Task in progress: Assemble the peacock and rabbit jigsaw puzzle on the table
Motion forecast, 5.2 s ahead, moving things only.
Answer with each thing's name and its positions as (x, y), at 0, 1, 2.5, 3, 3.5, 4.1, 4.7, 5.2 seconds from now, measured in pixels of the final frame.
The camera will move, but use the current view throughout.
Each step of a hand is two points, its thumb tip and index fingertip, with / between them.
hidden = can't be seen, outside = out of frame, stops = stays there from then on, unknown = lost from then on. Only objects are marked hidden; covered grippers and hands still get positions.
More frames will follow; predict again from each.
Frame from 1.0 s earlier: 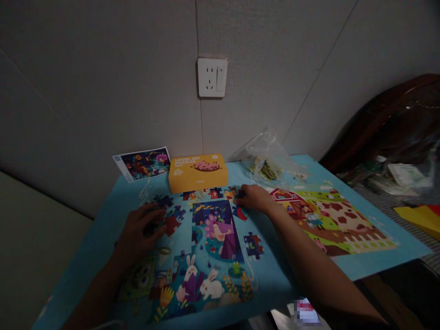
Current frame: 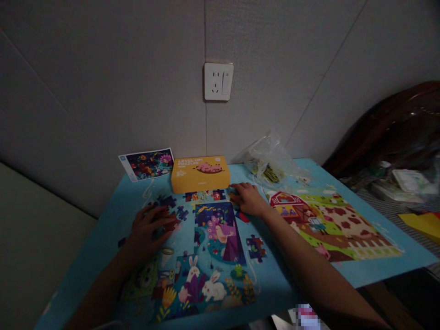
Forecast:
left hand: (170, 231)/(174, 220) (163, 222)/(161, 209) (163, 221)/(165, 210) (145, 213)/(149, 204) (155, 229)/(148, 215) (140, 209)/(137, 205) (160, 223)/(165, 215) (169, 229)/(175, 216)
right hand: (235, 198)/(230, 187) (233, 193)/(231, 189) (221, 201)/(216, 195) stops

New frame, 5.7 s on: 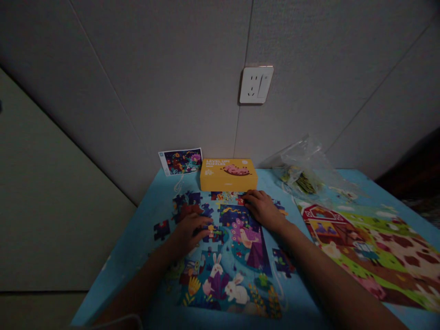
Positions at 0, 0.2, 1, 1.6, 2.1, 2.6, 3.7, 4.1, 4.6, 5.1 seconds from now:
dark blue puzzle piece with yellow and pink pattern: (212, 234) (208, 226) (211, 226) stops
left hand: (209, 231)/(211, 222) (205, 224)/(210, 214) (211, 232)/(218, 222) (208, 230)/(215, 221) (206, 228)/(214, 222) (214, 238)/(222, 225) (190, 213)/(188, 204) (170, 200)/(168, 197) (183, 211)/(175, 207) (184, 204)/(185, 208)

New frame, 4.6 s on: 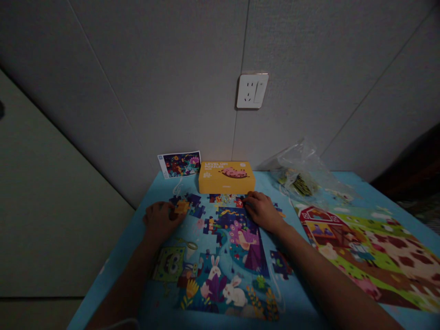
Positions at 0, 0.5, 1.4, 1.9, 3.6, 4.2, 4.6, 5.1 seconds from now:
orange-brown puzzle piece: (182, 207) (188, 207) (193, 209) (193, 209) hidden hidden hidden hidden
blue patterned puzzle piece: hidden hidden hidden (277, 209) (266, 203) (269, 192) (266, 199) (271, 212)
teal patterned puzzle piece: hidden hidden hidden hidden hidden (205, 216) (204, 221) (220, 230)
left hand: (182, 214)/(174, 209) (183, 206)/(184, 210) (174, 203)/(173, 208) (174, 211)/(172, 206) (192, 205)/(188, 199) (211, 219)/(204, 222) (210, 225)/(206, 209) (214, 233)/(213, 225)
right hand: (247, 206)/(242, 203) (247, 206)/(242, 202) (248, 206)/(242, 203) (247, 206)/(242, 203) (268, 193)/(272, 194) (270, 189)/(269, 189) (268, 195)/(267, 190) (223, 247)/(226, 238)

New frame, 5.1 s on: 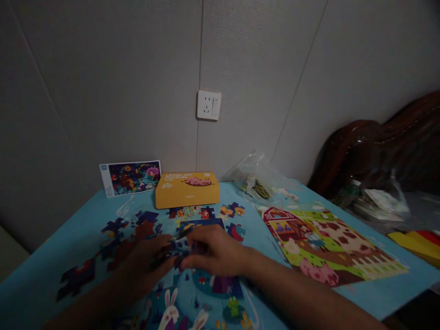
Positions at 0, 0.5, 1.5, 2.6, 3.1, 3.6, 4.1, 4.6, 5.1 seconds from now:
teal patterned puzzle piece: (179, 247) (236, 205) (236, 207) hidden hidden hidden hidden hidden hidden
dark red puzzle piece: hidden hidden (150, 231) (209, 204) (232, 207) (230, 207) (228, 207) (225, 207) hidden
purple puzzle piece: hidden hidden hidden hidden (116, 228) (116, 228) (116, 228) (122, 220) (134, 221)
left hand: (172, 256)/(171, 246) (158, 231)/(159, 231) (156, 233)/(157, 223) (136, 208)/(141, 203) (112, 220)/(95, 229) (119, 229)/(102, 240) (120, 232)/(103, 227) (114, 228)/(115, 219) (127, 219)/(129, 215)
right hand: (182, 266)/(187, 255) (238, 200)/(244, 200) (240, 194)/(235, 192) (218, 202)/(217, 205) (232, 202)/(238, 199) (233, 202)/(235, 202) (219, 204)/(222, 207) (205, 222)/(209, 228) (211, 214)/(212, 217)

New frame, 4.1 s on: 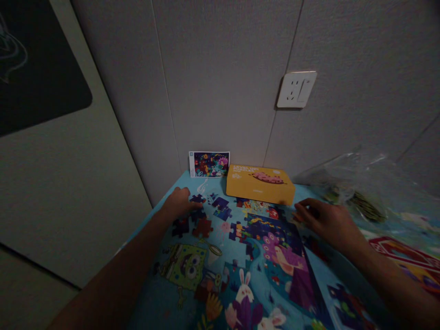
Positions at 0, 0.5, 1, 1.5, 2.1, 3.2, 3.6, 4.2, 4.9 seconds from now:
purple puzzle piece: (198, 201) (202, 196) (211, 199) (222, 205) stops
left hand: (200, 204)/(190, 197) (197, 200)/(197, 194) (206, 196)/(206, 193) (221, 212)/(222, 202) stops
right hand: (297, 207)/(298, 211) (278, 221)/(280, 229) (285, 215)/(283, 219) (294, 214)/(283, 193) (287, 214)/(278, 194) (310, 207)/(302, 195) (306, 220)/(313, 207) (318, 199)/(321, 199) (308, 223)/(309, 206)

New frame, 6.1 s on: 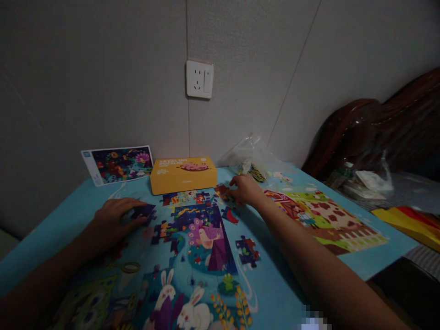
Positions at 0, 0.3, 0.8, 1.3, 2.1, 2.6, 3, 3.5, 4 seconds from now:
purple puzzle piece: (144, 212) (138, 212) (136, 212) (137, 212) (122, 196) (122, 196) (133, 205) (136, 206) (136, 206)
dark blue and teal puzzle piece: hidden (217, 197) (210, 196) (213, 200) (214, 189) stops
left hand: (146, 220)/(146, 207) (145, 216)/(145, 202) (140, 212)/(142, 206) (139, 210)/(142, 207) (112, 193)/(113, 197) (115, 193)/(113, 194) (122, 198)/(123, 194) (110, 222)/(85, 231) (111, 241)/(90, 237)
right hand: (227, 191)/(230, 187) (217, 198)/(216, 195) (212, 203)/(205, 193) (215, 193)/(211, 195) (219, 187)/(219, 187) stops

